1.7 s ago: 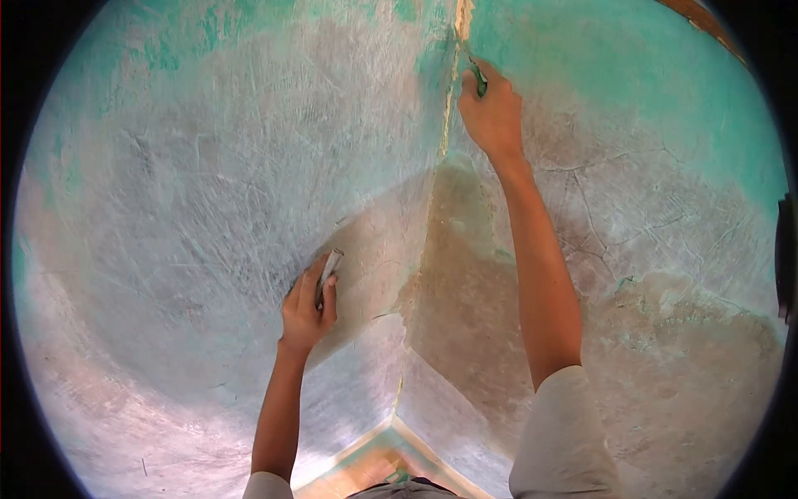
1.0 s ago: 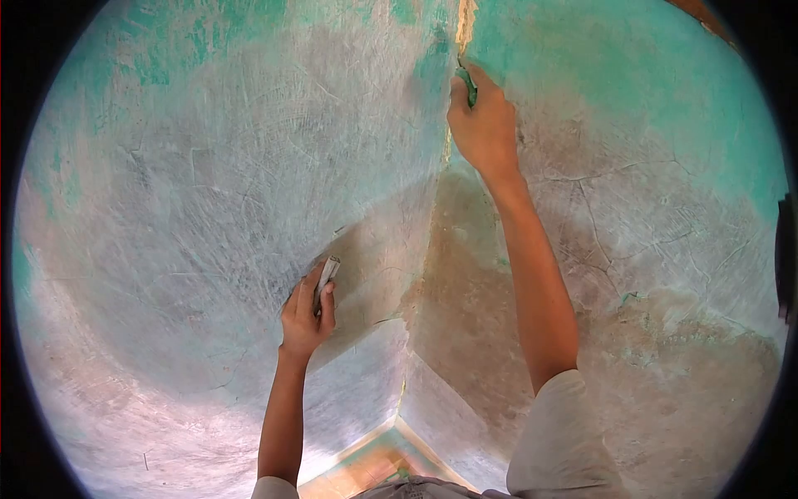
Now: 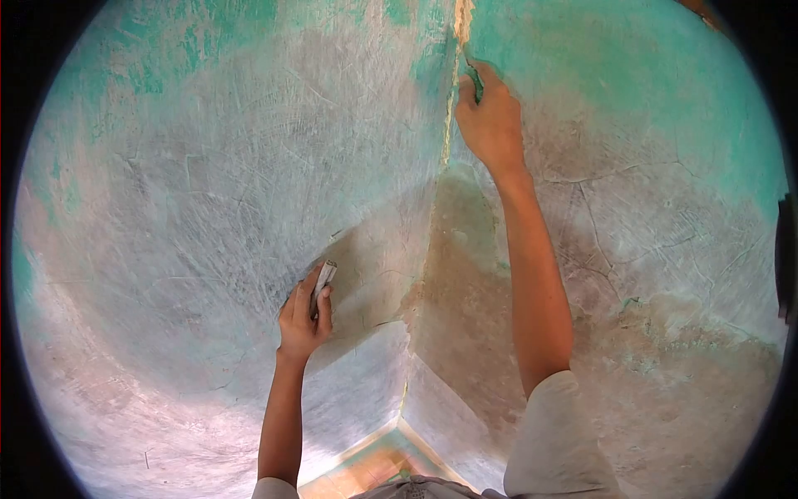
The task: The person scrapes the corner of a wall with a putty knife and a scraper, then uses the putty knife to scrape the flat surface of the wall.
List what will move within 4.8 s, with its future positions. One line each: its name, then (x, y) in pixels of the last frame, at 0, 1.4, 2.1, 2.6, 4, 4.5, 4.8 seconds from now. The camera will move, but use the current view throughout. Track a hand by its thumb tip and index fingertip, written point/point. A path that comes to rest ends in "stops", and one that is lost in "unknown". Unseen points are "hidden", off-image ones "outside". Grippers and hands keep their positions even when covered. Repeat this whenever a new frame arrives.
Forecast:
green-handled putty knife: (474, 75) (478, 70) (463, 67) (465, 71) (498, 69) (487, 55) (503, 62)
right hand: (466, 80)/(472, 66) (468, 76)/(474, 62) (462, 74)/(467, 59) (461, 80)/(467, 67) (496, 79)/(499, 60) (487, 62)/(492, 46) (500, 70)/(504, 53)

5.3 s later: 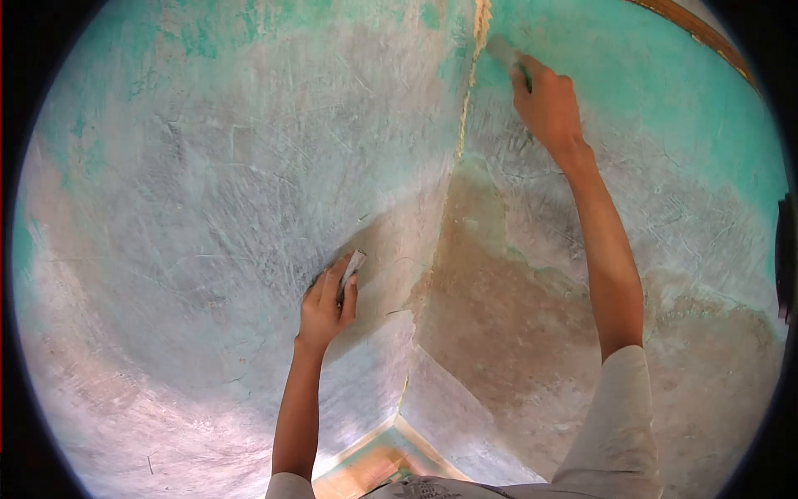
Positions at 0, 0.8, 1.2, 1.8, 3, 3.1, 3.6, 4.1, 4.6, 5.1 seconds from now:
green-handled putty knife: (519, 67) (487, 157) (436, 378) (455, 404) (414, 364) (441, 338) (438, 219) (472, 57) (476, 61) (485, 43)
flat gray metal scraper: (352, 272) (345, 267) (405, 371) (454, 403) (485, 387) (489, 372) (501, 344) (526, 295) (509, 330) (520, 318)
left hand: (350, 277)/(347, 255) (350, 272)/(342, 252) (404, 369)/(407, 364) (453, 405)/(450, 402) (423, 373)/(418, 350) (443, 351)/(444, 330) (440, 232)/(436, 218) (479, 67)/(466, 39) (479, 70)/(467, 45) (492, 59)/(482, 32)
right hand: (517, 69)/(519, 52) (486, 174)/(495, 144) (443, 387)/(439, 371) (453, 421)/(447, 414) (489, 397)/(476, 394) (494, 384)/(479, 381) (505, 356)/(495, 360) (526, 315)/(523, 324) (511, 344)/(508, 349) (520, 329)/(515, 336)

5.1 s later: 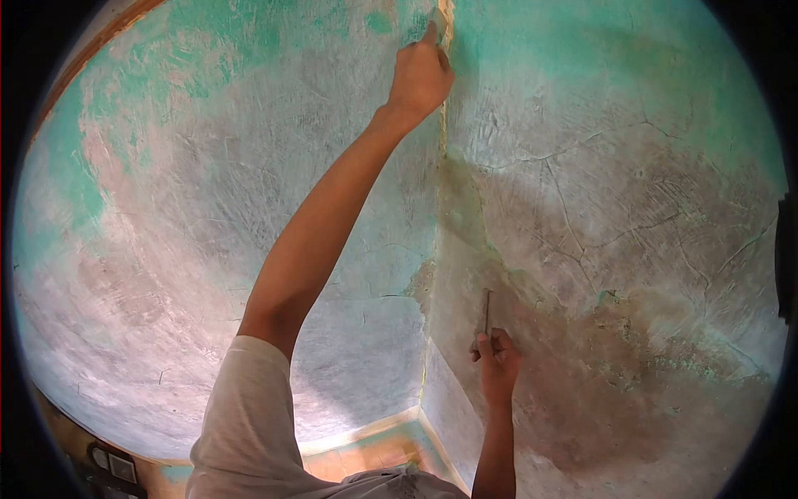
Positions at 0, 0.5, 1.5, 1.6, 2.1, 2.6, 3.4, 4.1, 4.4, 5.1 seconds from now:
green-handled putty knife: (434, 35) (428, 40) (429, 51) (432, 49) (423, 56) (422, 46) (425, 30) (437, 24) (437, 22) (428, 29)
flat gray metal scraper: (485, 321) (499, 303) (500, 309) (498, 308) (497, 310) (496, 310) (495, 310) stops
left hand: (441, 49)/(432, 25) (430, 56)/(423, 27) (432, 73)/(421, 40) (437, 73)/(425, 42) (429, 72)/(418, 43) (425, 63)/(414, 36) (423, 46)/(417, 20) (434, 42)/(431, 15) (436, 40)/(432, 14) (424, 51)/(422, 22)
right hand: (481, 332)/(476, 339) (490, 323)/(490, 317) stops

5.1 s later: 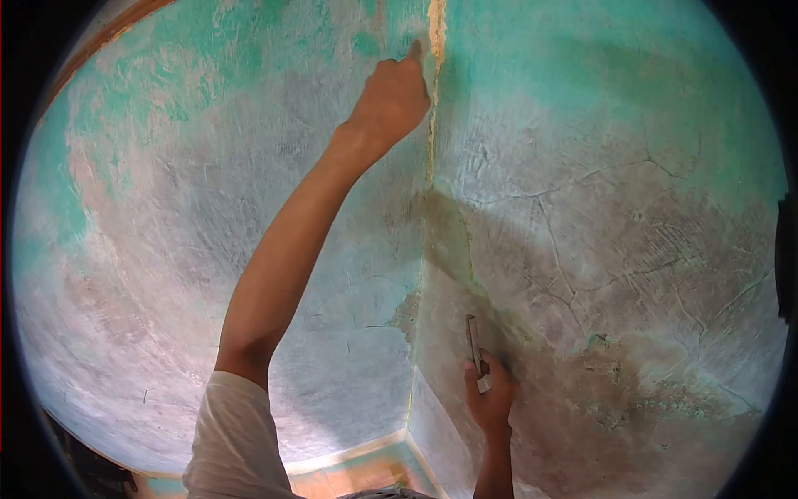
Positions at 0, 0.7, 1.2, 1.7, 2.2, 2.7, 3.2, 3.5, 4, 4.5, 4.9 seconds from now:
green-handled putty knife: (418, 52) (417, 54) (422, 51) (425, 47) (419, 53) (408, 66) (415, 64) (400, 59) (412, 61) (417, 59) (415, 49)

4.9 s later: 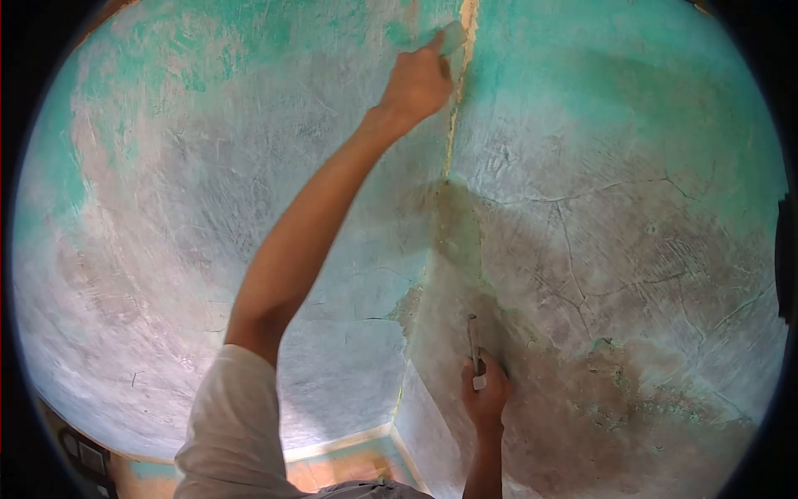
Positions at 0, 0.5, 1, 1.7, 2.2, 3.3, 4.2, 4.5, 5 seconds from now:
green-handled putty knife: (446, 45) (459, 35) (456, 43) (442, 37) (460, 31) (462, 37) (444, 48) (456, 43) (448, 43)
left hand: (446, 59)/(439, 33) (460, 59)/(459, 32) (455, 70)/(455, 42) (436, 61)/(437, 30) (447, 62)/(450, 29) (454, 67)/(456, 28) (442, 57)/(445, 31) (454, 55)/(453, 35) (446, 56)/(447, 39)

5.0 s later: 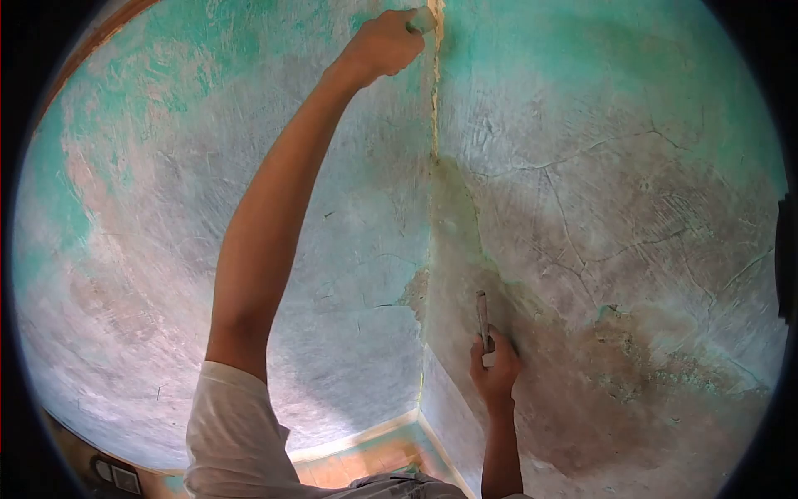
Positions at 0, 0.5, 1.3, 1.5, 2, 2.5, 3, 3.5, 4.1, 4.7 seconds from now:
green-handled putty knife: (414, 25) (415, 30) (384, 255) (391, 355) (405, 374) (418, 394) (451, 369) (478, 175) (442, 30) (432, 26)
flat gray metal scraper: (484, 324) (482, 326) (477, 331) (440, 358) (415, 380) (399, 380) (364, 372) (325, 264) (326, 269) (327, 271)
left hand: (413, 38)/(414, 22) (412, 36)/(416, 14) (382, 259)/(389, 277) (389, 357)/(405, 364) (404, 381)/(410, 382) (404, 398)/(410, 388) (365, 380)/(368, 367) (324, 277)/(332, 260) (326, 283)/(331, 268) (327, 283)/(332, 269)
right hand: (476, 339)/(485, 329) (476, 340)/(485, 331) (470, 347)/(474, 339) (443, 372)/(444, 362) (424, 409)/(433, 394) (415, 412)/(417, 405) (449, 389)/(461, 362) (497, 202)/(477, 167) (453, 32)/(442, 21) (449, 31)/(444, 17)

